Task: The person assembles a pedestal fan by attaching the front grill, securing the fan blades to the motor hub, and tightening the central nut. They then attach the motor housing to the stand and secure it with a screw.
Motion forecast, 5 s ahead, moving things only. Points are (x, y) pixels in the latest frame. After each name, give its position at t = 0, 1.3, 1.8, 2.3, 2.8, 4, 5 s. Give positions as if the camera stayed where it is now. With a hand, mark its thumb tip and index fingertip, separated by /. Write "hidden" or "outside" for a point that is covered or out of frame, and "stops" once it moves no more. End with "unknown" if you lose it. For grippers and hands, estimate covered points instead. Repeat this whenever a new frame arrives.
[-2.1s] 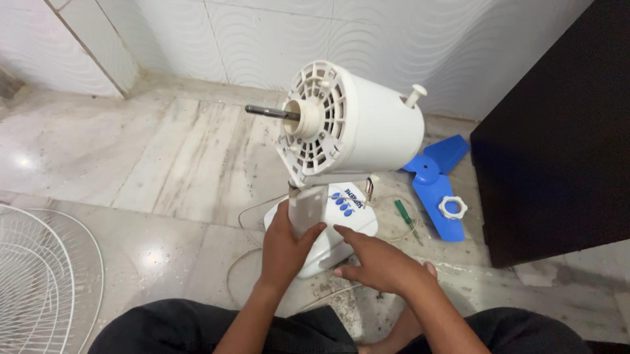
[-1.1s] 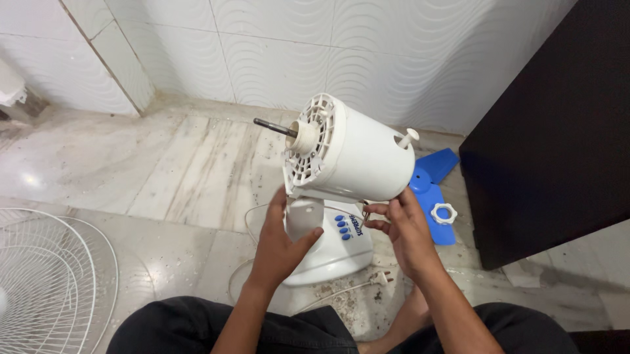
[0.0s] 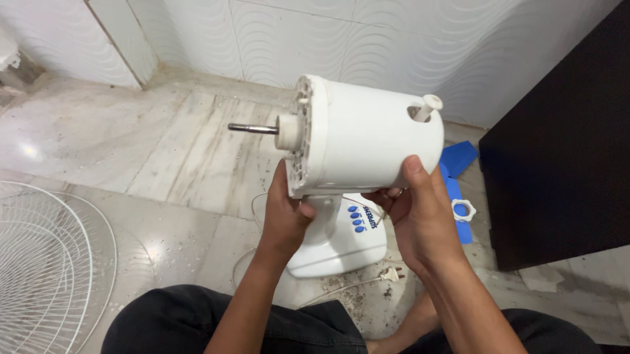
white fan body with motor and stand: (330, 192) (327, 190) (325, 192) (327, 191) (322, 189) (330, 205) (337, 210)
left hand: (312, 214)/(304, 149) (330, 202)/(319, 168) (330, 203)/(315, 170) (335, 199)/(314, 167) (335, 203)/(300, 182) (347, 218)/(316, 182) (315, 206)/(282, 130)
right hand: (413, 157)/(389, 138) (431, 169)/(383, 165) (426, 170)/(409, 153) (394, 184)/(446, 136) (350, 203)/(406, 143) (311, 230)/(344, 184) (307, 238)/(328, 200)

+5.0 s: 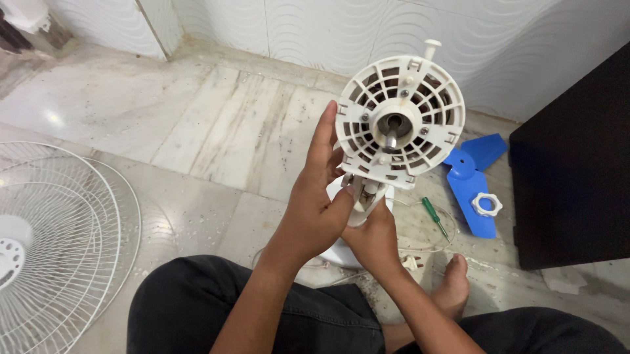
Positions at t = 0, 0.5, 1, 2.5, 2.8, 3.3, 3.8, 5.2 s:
white fan body with motor and stand: (372, 192) (373, 195) (373, 201) (392, 192) (378, 195) (367, 197) (362, 198) (363, 181)
left hand: (356, 183)/(331, 101) (363, 193)/(349, 101) (366, 212)/(328, 99) (308, 187)/(269, 166) (297, 197)/(277, 177) (287, 197)/(218, 166) (332, 210)/(338, 186) (334, 205)/(335, 182)
right hand: (334, 218)/(358, 182) (355, 238)/(351, 196) (391, 239)/(383, 203) (377, 211)/(392, 177) (366, 213)/(378, 179) (361, 217)/(371, 182) (362, 221)/(366, 184) (358, 207)/(354, 185)

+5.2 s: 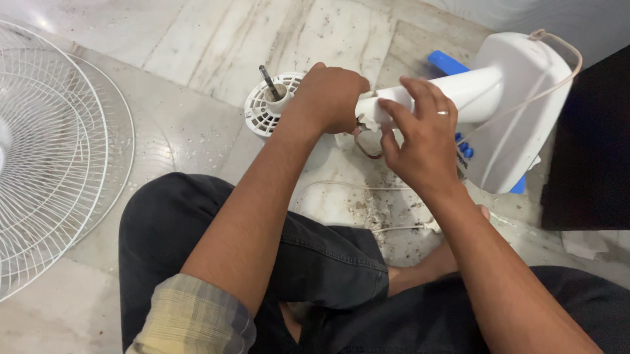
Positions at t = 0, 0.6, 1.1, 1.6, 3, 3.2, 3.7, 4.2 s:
white fan body with motor and stand: (394, 102) (406, 97) stops
small white plastic knob: (367, 122) (376, 118) stops
left hand: (355, 130)/(359, 103) (358, 127)/(362, 107) (360, 121)/(368, 100) (360, 119)/(375, 98) (359, 124)/(376, 99) (357, 122)/(376, 95) (355, 123)/(372, 104) (354, 118)/(373, 98)
right hand: (384, 133)/(383, 105) (373, 127)/(371, 114) (385, 132)/(368, 117) (366, 119)/(390, 117) (382, 126)/(376, 114) (373, 121)/(390, 107) (369, 128)/(373, 112) (376, 129)/(378, 117)

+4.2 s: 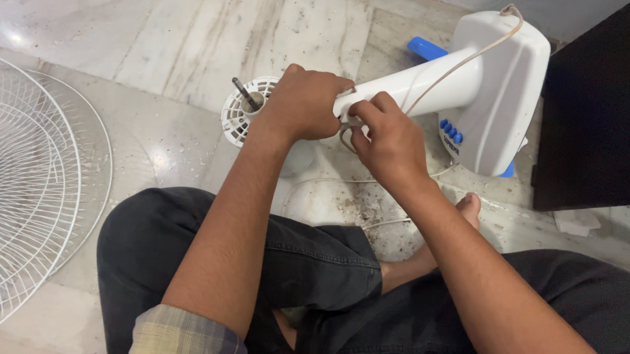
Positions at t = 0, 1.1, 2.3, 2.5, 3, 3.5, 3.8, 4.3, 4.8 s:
left hand: (333, 120)/(351, 98) (333, 130)/(351, 102) (333, 126)/(352, 100) (335, 123)/(354, 102) (334, 123)/(353, 94) (336, 129)/(353, 97) (333, 126)/(354, 100) (335, 126)/(350, 110) (333, 126)/(350, 105)
right hand: (355, 130)/(356, 118) (349, 134)/(360, 109) (346, 135)/(365, 109) (353, 133)/(352, 119) (343, 124)/(368, 118) (342, 131)/(364, 107) (345, 131)/(363, 117) (350, 136)/(362, 116) (345, 133)/(351, 119)

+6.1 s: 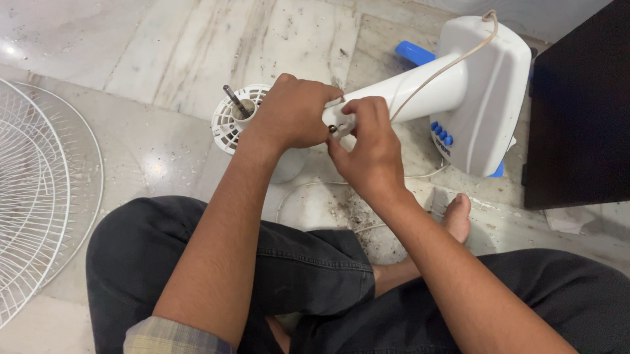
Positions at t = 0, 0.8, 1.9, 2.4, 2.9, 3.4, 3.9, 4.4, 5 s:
right hand: (331, 140)/(348, 111) (341, 140)/(344, 123) (343, 138)/(345, 120) (332, 137)/(348, 112) (335, 136)/(351, 120) (340, 138)/(347, 117) (330, 141)/(343, 118) (334, 138)/(342, 119) (331, 132)/(348, 121)

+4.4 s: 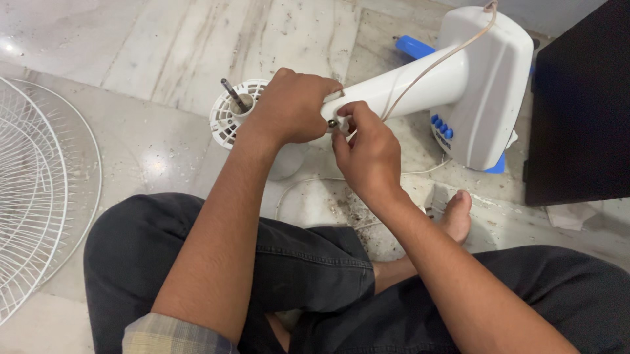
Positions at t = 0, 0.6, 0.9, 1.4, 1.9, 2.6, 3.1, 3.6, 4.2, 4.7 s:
small white plastic knob: (343, 124) (342, 124) (340, 131) (342, 124) (341, 125) (339, 128) (342, 132) (341, 128) (341, 132) (309, 166)
right hand: (333, 134)/(342, 114) (331, 128)/(347, 117) (336, 137)/(331, 121) (334, 132)/(345, 106) (332, 132)/(352, 105) (328, 133)/(333, 117) (331, 136)/(335, 122) (363, 154)/(371, 120) (332, 153)/(339, 115) (327, 159)/(328, 153)

